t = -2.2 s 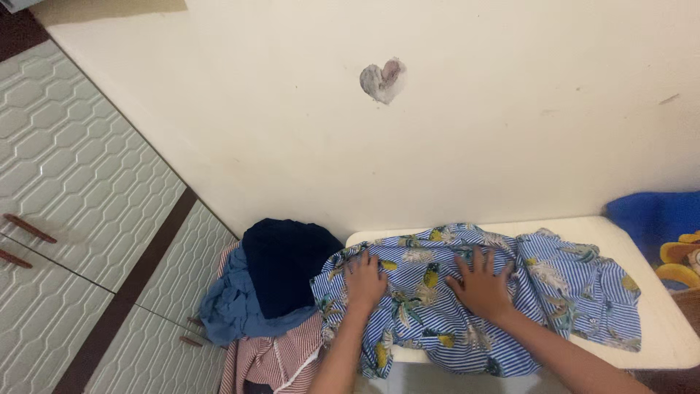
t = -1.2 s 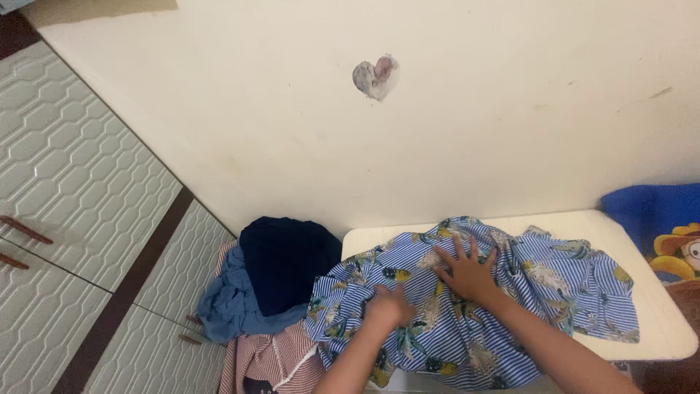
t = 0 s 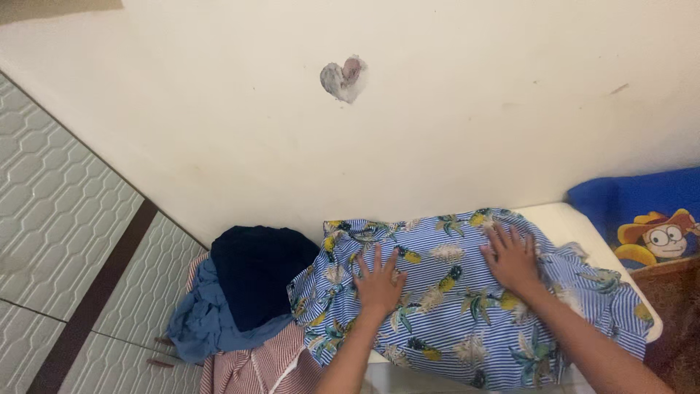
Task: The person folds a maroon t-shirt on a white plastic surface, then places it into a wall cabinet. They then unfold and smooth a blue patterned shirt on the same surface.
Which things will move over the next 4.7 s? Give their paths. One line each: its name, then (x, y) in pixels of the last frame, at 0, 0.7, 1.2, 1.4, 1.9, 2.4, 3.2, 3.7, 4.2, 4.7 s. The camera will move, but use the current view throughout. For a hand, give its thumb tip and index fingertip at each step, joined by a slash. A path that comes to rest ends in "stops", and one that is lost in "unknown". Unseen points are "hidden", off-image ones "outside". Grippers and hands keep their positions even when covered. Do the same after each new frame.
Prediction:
blue striped pineapple-print shirt: (465, 298) (459, 310) (450, 308) (443, 310) (441, 307) (443, 306) (455, 299) (457, 293) (462, 292) (468, 284)
left hand: (406, 274)/(396, 249) (424, 289)/(413, 262) (456, 274)/(446, 255) (475, 284)/(462, 255) (475, 283)/(464, 253) (477, 285)/(464, 257) (419, 277)/(404, 256) (407, 266)/(395, 244) (361, 270)/(344, 261) (326, 244)/(315, 229)
right hand: (482, 249)/(487, 226) (458, 286)/(457, 258) (501, 237)/(499, 232) (485, 257)/(486, 245) (504, 268)/(499, 258) (529, 230)/(532, 219) (495, 252)/(502, 229) (504, 240)/(511, 217) (431, 261)/(429, 236) (383, 299)/(376, 275)

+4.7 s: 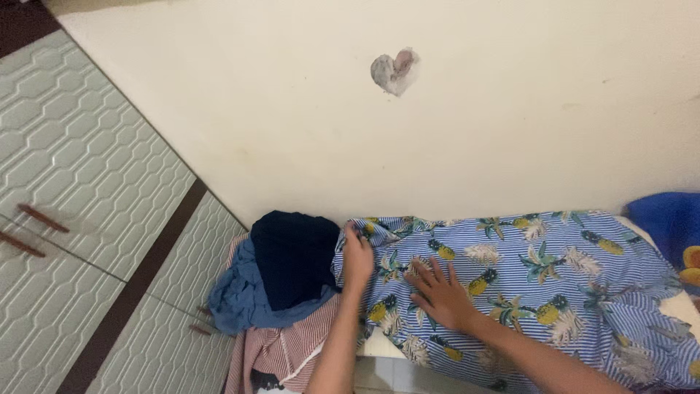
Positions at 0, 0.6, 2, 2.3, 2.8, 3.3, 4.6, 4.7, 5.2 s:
blue striped pineapple-print shirt: (505, 293) (502, 300) (489, 307) (489, 308) (485, 308) (483, 296) (486, 324) (488, 322) (492, 317)
left hand: (362, 235)/(352, 220) (431, 292)/(407, 258) (409, 245)/(411, 226) (407, 242)/(407, 232) (402, 226)/(401, 220) (397, 222)/(395, 212) (438, 264)/(433, 264) (469, 276)/(468, 260) (465, 281)/(460, 258)
right hand: (414, 297)/(408, 273) (501, 260)/(510, 235) (576, 236)/(577, 229) (576, 237)/(578, 231) (581, 231)/(579, 227) (582, 214)/(582, 215) (581, 268)/(575, 252) (530, 270)/(538, 255) (496, 276)/(496, 251)

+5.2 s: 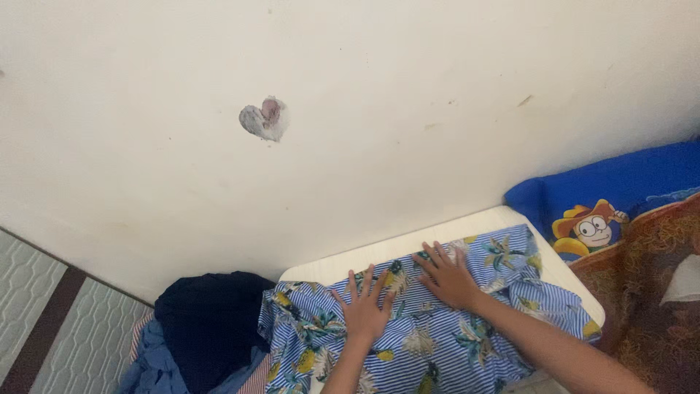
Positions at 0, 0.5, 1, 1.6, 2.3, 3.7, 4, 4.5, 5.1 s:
blue striped pineapple-print shirt: (424, 320) (418, 319) (413, 319) (414, 321) (413, 311) (418, 310) (426, 311) (437, 305) (435, 300)
left hand: (393, 294)/(385, 272) (387, 290)/(378, 270) (388, 293)/(378, 270) (454, 296)/(453, 279) (482, 278)/(476, 278) (448, 280)/(443, 262) (429, 295)/(412, 270) (399, 296)/(374, 274) (396, 279)/(378, 256)
right hand: (420, 279)/(415, 255) (454, 255)/(447, 235) (524, 232)/(524, 226) (520, 261)/(529, 250) (506, 240)/(508, 232) (460, 273)/(455, 252) (462, 268)/(474, 243) (473, 249)/(492, 225) (472, 241)/(490, 217)

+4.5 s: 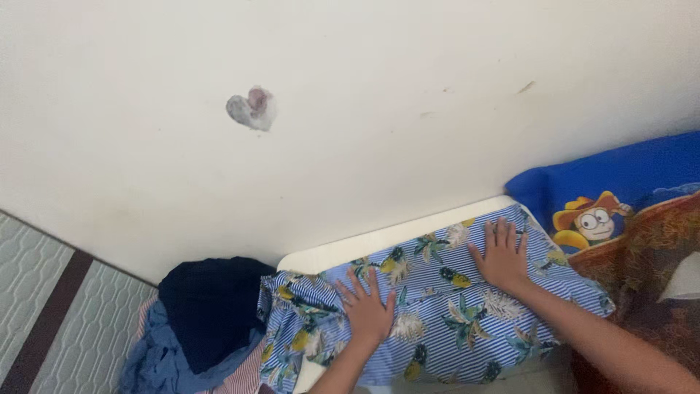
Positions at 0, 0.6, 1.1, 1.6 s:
blue striped pineapple-print shirt: (432, 301) (430, 296) (434, 287) (437, 276)
left hand: (393, 291)/(369, 268) (391, 274)/(373, 250) (330, 315)/(322, 303) (308, 290)/(309, 284)
right hand: (471, 246)/(492, 221) (470, 237)/(490, 213) (375, 335)/(366, 310) (372, 278)/(369, 276)

